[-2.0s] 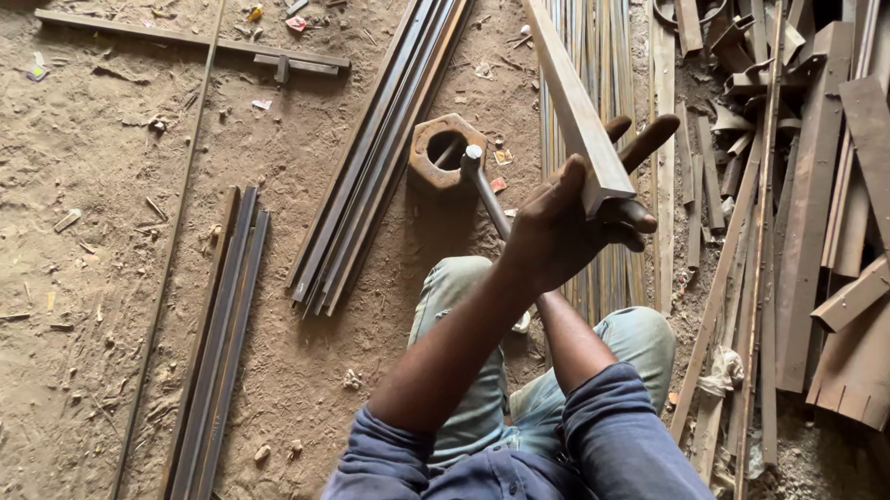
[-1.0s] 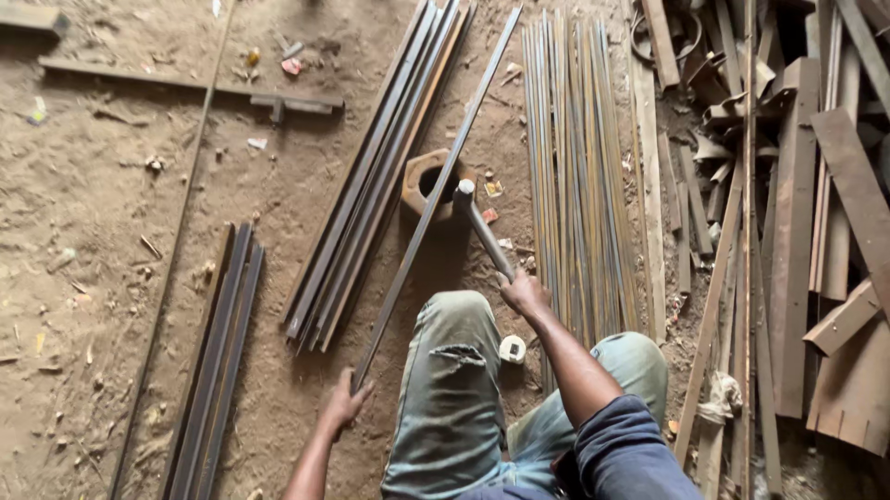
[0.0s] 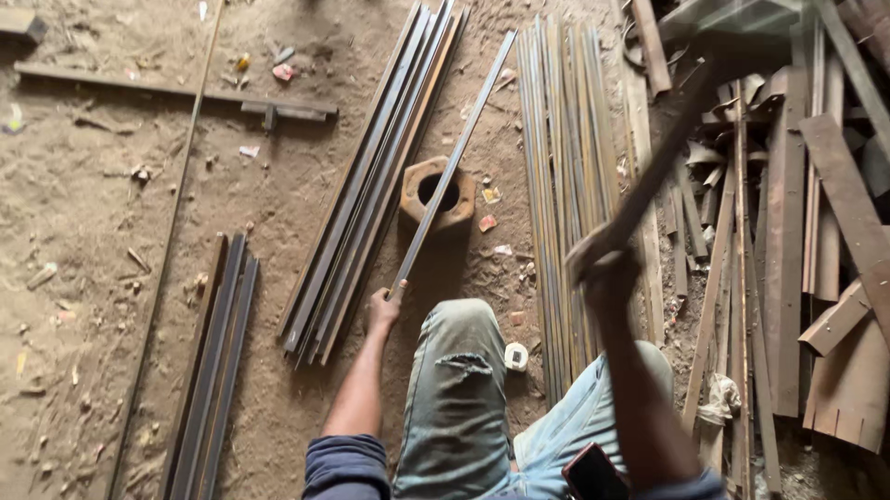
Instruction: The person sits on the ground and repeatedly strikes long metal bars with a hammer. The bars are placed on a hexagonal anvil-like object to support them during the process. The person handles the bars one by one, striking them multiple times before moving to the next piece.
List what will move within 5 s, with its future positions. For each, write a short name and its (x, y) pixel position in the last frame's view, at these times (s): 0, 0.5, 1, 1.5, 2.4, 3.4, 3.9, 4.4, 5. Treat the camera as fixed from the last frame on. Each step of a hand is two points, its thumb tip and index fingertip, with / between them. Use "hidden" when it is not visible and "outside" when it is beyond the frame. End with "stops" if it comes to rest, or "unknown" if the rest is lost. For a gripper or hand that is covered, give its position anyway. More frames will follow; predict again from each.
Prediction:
long steel angle bar: (448, 181) (417, 221) (393, 270) (392, 274) (434, 180) (576, 108) (455, 162) (442, 174) (463, 165)
metal-handled hammer: (667, 153) (517, 174) (562, 57) (494, 178) (499, 263) (494, 260) (494, 269) (513, 302) (512, 326)
left hand: (406, 281)/(394, 300) (375, 321)/(365, 339) (347, 357)/(325, 349) (349, 369)/(331, 363) (407, 297)/(398, 298) (595, 214)/(630, 159) (419, 297)/(421, 297) (384, 314)/(365, 320) (418, 263)/(403, 270)
right hand: (585, 231)/(576, 232) (502, 218)/(503, 219) (552, 59)/(540, 57) (499, 245)/(501, 251) (513, 274)/(516, 267) (486, 268)/(490, 253) (501, 288)/(503, 275) (528, 331)/(526, 305) (509, 314)/(504, 321)

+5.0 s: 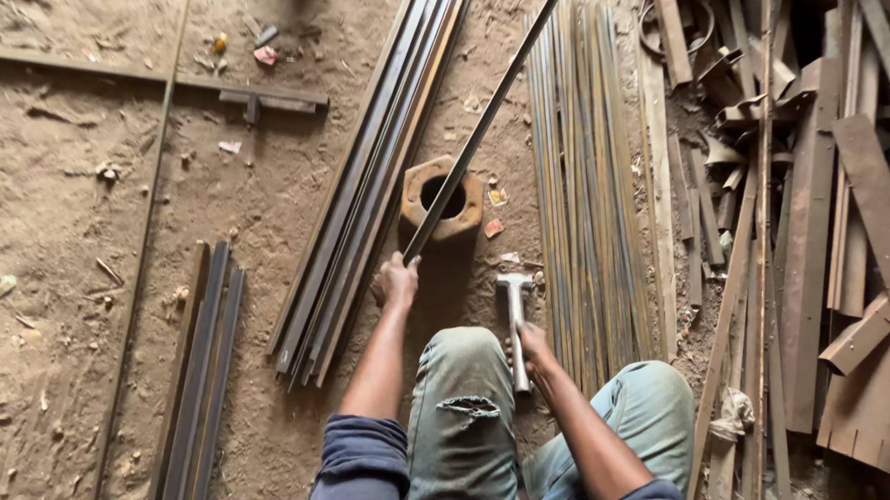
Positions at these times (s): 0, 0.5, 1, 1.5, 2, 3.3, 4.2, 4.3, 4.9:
long steel angle bar: (470, 150) (472, 151) (470, 153) (460, 176) (443, 189) (423, 196) (445, 182) stops
metal-handled hammer: (517, 326) (700, 97) (466, 167) (615, 103) (532, 208) (536, 219) (529, 239) stops
left hand: (418, 256)/(402, 263) (418, 256)/(400, 264) (418, 261)/(402, 267) (385, 313)/(369, 319) (356, 351)/(338, 354) (335, 364)/(314, 380) (419, 198)/(405, 182) (418, 195)/(404, 181) (407, 257)/(366, 230)
right hand: (515, 314)/(509, 321) (663, 116)/(644, 106) (493, 214)/(488, 219) (529, 171)/(521, 165) (546, 242)/(514, 268) (552, 251)/(560, 247) (544, 249)/(553, 248) (546, 248)/(554, 248) (536, 247)/(558, 250)

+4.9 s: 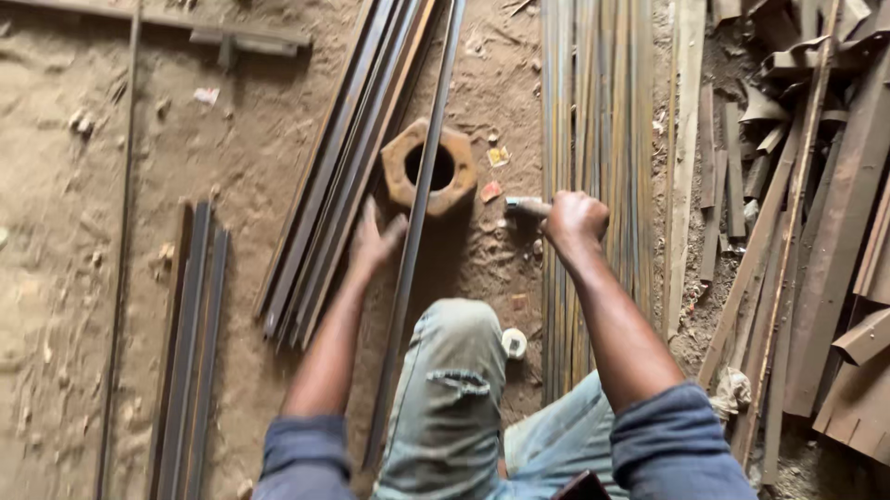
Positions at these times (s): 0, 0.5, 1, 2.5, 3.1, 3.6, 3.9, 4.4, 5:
long steel angle bar: (423, 187) (427, 187) (481, 183) (438, 211) (442, 149) (458, 107) (465, 109) (467, 88) (473, 104)
metal-handled hammer: (534, 208) (537, 222) (528, 240) (521, 256) (540, 267) (534, 267) (531, 282) (529, 259) (744, 170)
left hand: (408, 225)/(365, 195) (388, 390)/(367, 376) (453, 336)/(459, 321) (393, 387)/(393, 382) (397, 306)/(394, 328) (439, 208)/(431, 228) (444, 204)/(429, 223) (441, 199)/(427, 222) (442, 234)/(430, 223)
right hand: (544, 219)/(568, 224) (554, 234)/(534, 212) (541, 266)/(524, 229) (547, 270)/(541, 260) (551, 294)/(557, 273) (546, 299)/(551, 276) (521, 297)/(530, 284) (546, 267)/(520, 275) (592, 234)/(569, 226)

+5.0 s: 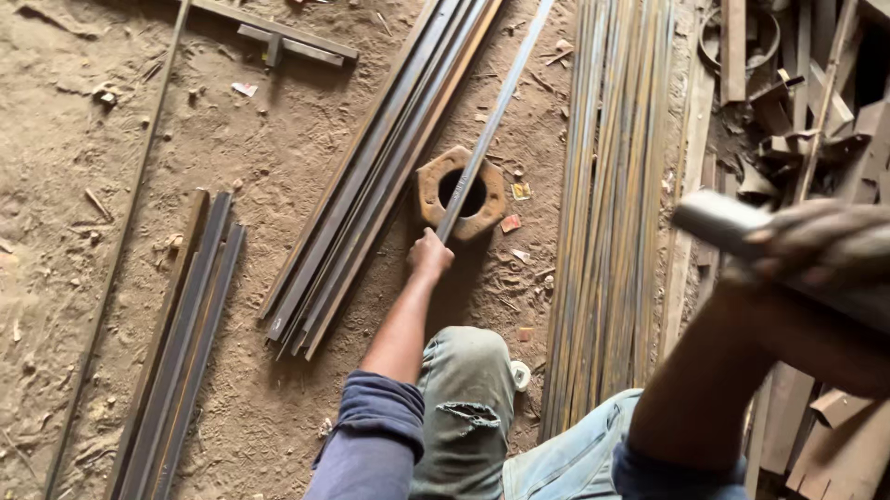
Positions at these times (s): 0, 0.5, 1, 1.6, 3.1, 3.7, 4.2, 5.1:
long steel angle bar: (494, 122) (504, 111) (478, 134) (496, 170) (496, 170) (496, 170) (481, 134) (561, 201)
metal-handled hammer: (779, 243) (513, 250) (514, 243) (545, 313) (591, 359) (548, 273) (526, 254) (532, 252)
left hand: (442, 248)/(430, 235) (438, 244)/(423, 221) (425, 275)/(407, 263) (482, 303)/(464, 260) (592, 380)/(585, 314) (411, 289)/(401, 271) (422, 279)/(399, 249) (503, 353)/(528, 342)
right hand: (614, 280)/(588, 267) (514, 275)/(517, 286) (515, 262)/(517, 287) (562, 348)/(568, 353) (608, 397)/(591, 417) (544, 310)/(543, 314) (521, 280)/(511, 295) (528, 263)/(538, 251)

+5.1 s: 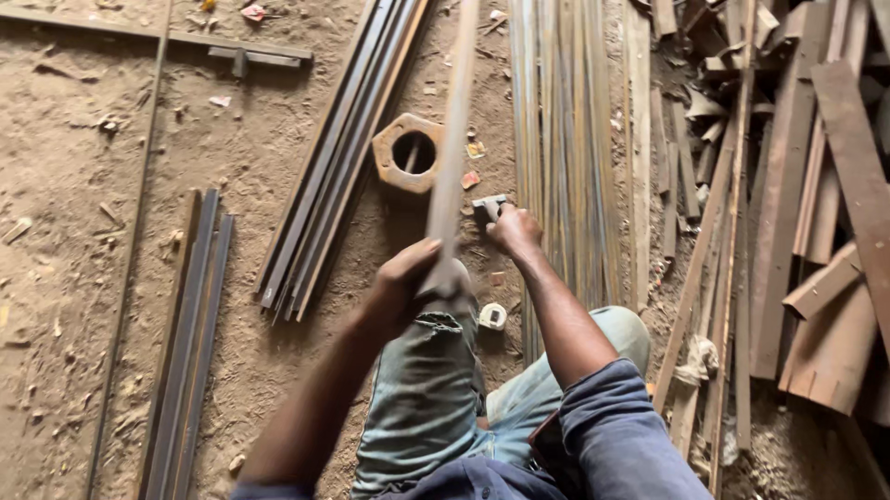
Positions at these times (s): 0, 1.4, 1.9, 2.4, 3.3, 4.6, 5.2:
long steel angle bar: (456, 125) (442, 81) (466, 90) (484, 95) (526, 47) (448, 113) (406, 207)
metal-handled hammer: (495, 212) (508, 235) (503, 250) (508, 271) (510, 264) (527, 215) (499, 247)
left hand: (432, 249)/(459, 247) (393, 160)/(449, 129) (428, 185)/(481, 161) (466, 196)/(507, 173) (541, 144)/(590, 110) (430, 198)/(419, 207) (380, 280)/(373, 302)
right hand: (493, 222)/(502, 212) (526, 259)/(526, 272) (512, 274)/(515, 264) (530, 257)/(510, 267) (533, 255)/(518, 265) (546, 218)/(551, 223) (496, 242)/(484, 252)

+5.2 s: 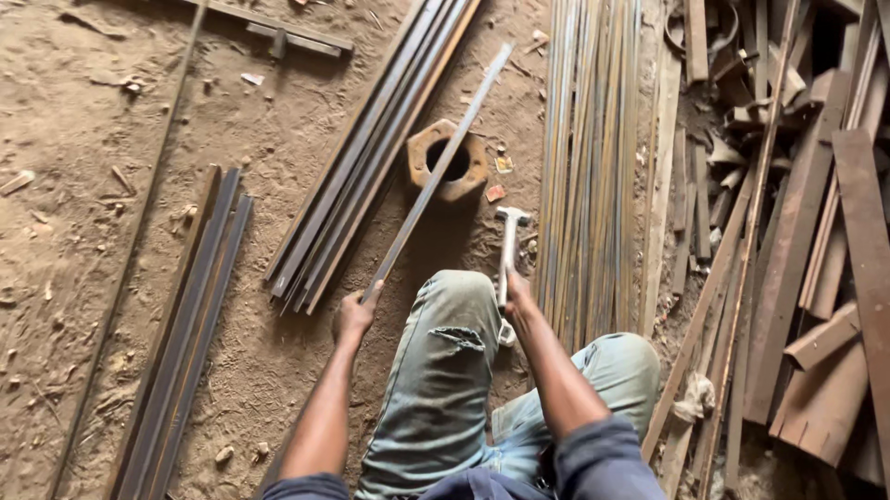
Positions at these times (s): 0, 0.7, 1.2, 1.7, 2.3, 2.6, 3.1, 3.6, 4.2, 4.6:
long steel angle bar: (417, 211) (395, 253) (377, 262) (390, 246) (480, 110) (476, 114) (539, 137) (708, 102) (713, 89) (719, 92)
metal-handled hammer: (508, 264) (623, 134) (771, 25) (528, 161) (560, 280) (559, 279) (554, 276) (552, 286) stops
left hand: (381, 283)/(371, 304) (362, 317)/(351, 340) (333, 343)/(316, 336) (339, 346)/(326, 345) (416, 259)/(402, 226) (408, 265)/(389, 250) (486, 292)/(495, 299) (701, 255)/(741, 207) (690, 204)/(756, 227) (679, 202)/(734, 220)
right hand: (506, 258)/(492, 267) (578, 178)/(562, 172) (710, 81)/(670, 56) (507, 216)/(513, 220) (554, 304)/(562, 314) (554, 301)/(555, 305) (548, 300)/(549, 301) stops

